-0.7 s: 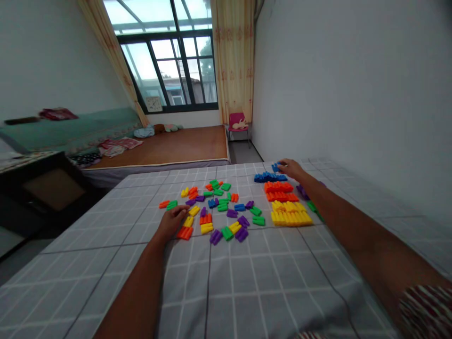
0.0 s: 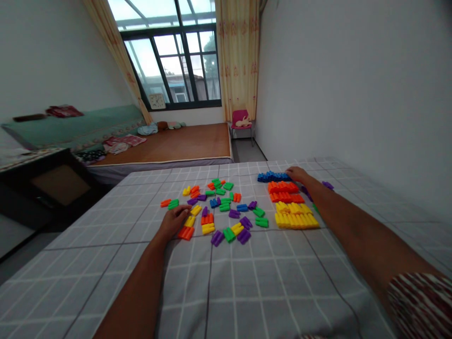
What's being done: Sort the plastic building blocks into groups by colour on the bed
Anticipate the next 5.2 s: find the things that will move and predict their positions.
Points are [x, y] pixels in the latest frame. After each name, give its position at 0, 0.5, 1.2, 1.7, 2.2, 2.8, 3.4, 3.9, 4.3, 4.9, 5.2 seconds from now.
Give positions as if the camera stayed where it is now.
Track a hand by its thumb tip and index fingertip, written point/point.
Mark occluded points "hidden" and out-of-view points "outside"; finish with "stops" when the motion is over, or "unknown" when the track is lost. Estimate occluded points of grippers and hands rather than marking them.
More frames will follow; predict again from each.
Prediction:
blue building block: [242, 208] [242, 208] [255, 189] [279, 174] hidden hidden hidden hidden hidden hidden hidden
blue building block: [215, 202] [215, 202] [215, 202] [215, 202] [215, 202] [213, 210] [285, 169] [285, 176] hidden hidden hidden
right hand: [287, 173]/[286, 174] [252, 185]/[248, 183] [255, 189]/[253, 185] [278, 172]/[281, 173] [265, 167]/[265, 168] [216, 214]/[209, 206] [284, 171]/[281, 167] [285, 178]/[281, 167] [256, 197]/[248, 194] [231, 224]/[234, 217] [225, 208]/[223, 207]

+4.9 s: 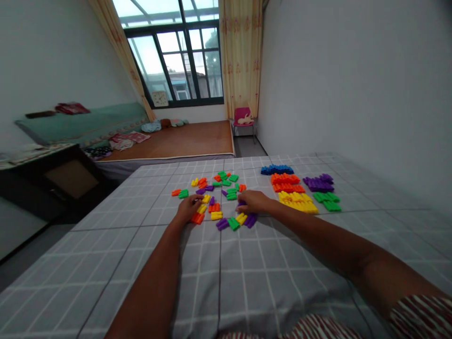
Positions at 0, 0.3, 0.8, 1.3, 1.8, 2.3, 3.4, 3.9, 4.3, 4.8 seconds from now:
green building block: [232, 197] [229, 198] [229, 199] [296, 174] [343, 194] [340, 204] hidden hidden hidden hidden
green building block: [222, 174] [222, 174] [222, 174] [222, 174] [222, 174] [222, 174] [222, 174] [222, 174] [228, 177] [225, 191]
left hand: [202, 202]/[204, 199] [202, 200]/[205, 199] [198, 199]/[200, 198] [198, 199]/[200, 198] [199, 199]/[200, 197] [198, 200]/[200, 198] [198, 202]/[202, 199] [198, 202]/[203, 199] [198, 202]/[202, 199] [218, 196]/[221, 191]
right hand: [236, 210]/[239, 204] [231, 196]/[228, 196] [227, 205]/[227, 197] [296, 178]/[296, 177] [341, 195]/[348, 197] [338, 203]/[346, 206] [229, 183]/[228, 178] [227, 177]/[222, 174] [227, 182]/[223, 178] [227, 199]/[226, 198]

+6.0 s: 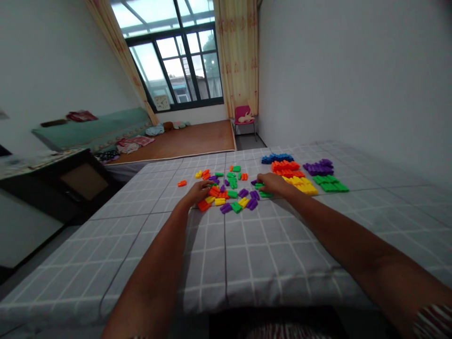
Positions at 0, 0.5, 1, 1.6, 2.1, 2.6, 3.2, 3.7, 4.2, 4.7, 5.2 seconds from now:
green building block: [210, 186] [207, 184] [207, 184] [207, 185] [209, 184] [211, 186] [293, 158] [354, 182] [347, 186] stops
green building block: [259, 186] [305, 151] [338, 170] [328, 183] hidden hidden hidden hidden hidden hidden hidden
right hand: [260, 190]/[259, 183] [304, 157]/[304, 153] [338, 172]/[338, 169] [326, 186]/[329, 182] [272, 172]/[270, 173] [216, 184]/[214, 179] [295, 157]/[294, 154] [352, 181]/[356, 182] [349, 172]/[350, 174] [266, 192]/[261, 191] [234, 198]/[231, 193]

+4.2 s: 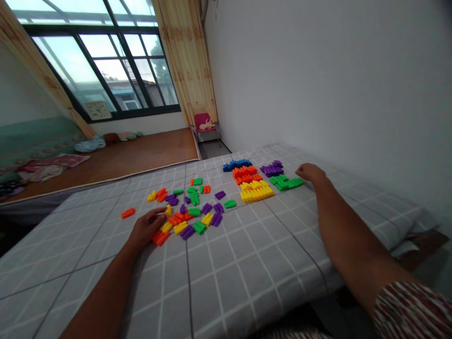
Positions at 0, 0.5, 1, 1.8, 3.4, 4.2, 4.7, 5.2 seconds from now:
green building block: [194, 212] [194, 212] [195, 212] [290, 167] hidden hidden hidden hidden
green building block: [198, 181] [198, 181] [198, 181] [198, 181] [198, 181] [199, 180] [289, 169] [294, 180]
right hand: [295, 170]/[297, 172] [231, 204]/[227, 203] [197, 218]/[194, 213] [287, 169]/[290, 166] [222, 189]/[219, 188] [200, 181]/[199, 179] [289, 168]/[293, 168] [292, 179]/[297, 182]

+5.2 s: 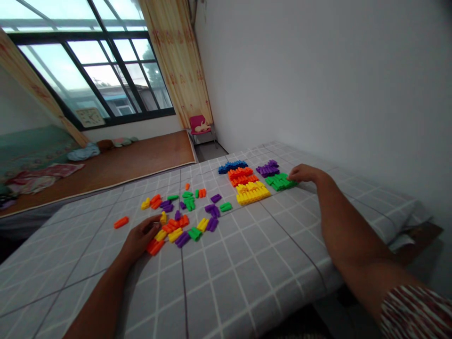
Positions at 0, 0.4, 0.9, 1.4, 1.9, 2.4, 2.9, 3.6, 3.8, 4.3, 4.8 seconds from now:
green building block: [190, 204] [190, 204] [190, 204] [190, 206] [230, 189] [290, 174] [291, 179] hidden hidden hidden hidden
right hand: [287, 179]/[292, 181] [280, 165]/[280, 169] [199, 196]/[197, 196] [189, 207]/[186, 199] [229, 187]/[225, 186] [289, 173]/[293, 173] [294, 174]/[300, 178] unknown

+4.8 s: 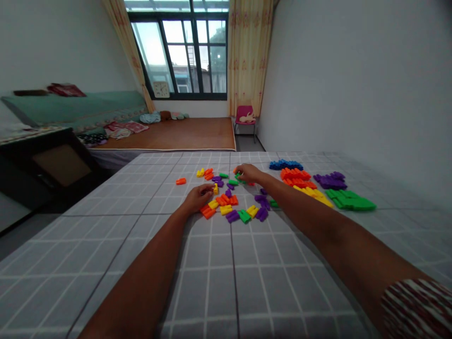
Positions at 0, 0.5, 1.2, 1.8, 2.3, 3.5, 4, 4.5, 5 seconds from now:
green building block: [239, 176] [277, 181] [336, 189] hidden hidden hidden hidden hidden hidden
green building block: [223, 175] [223, 175] [223, 175] [223, 175] [222, 175] [356, 175] [348, 189] hidden hidden

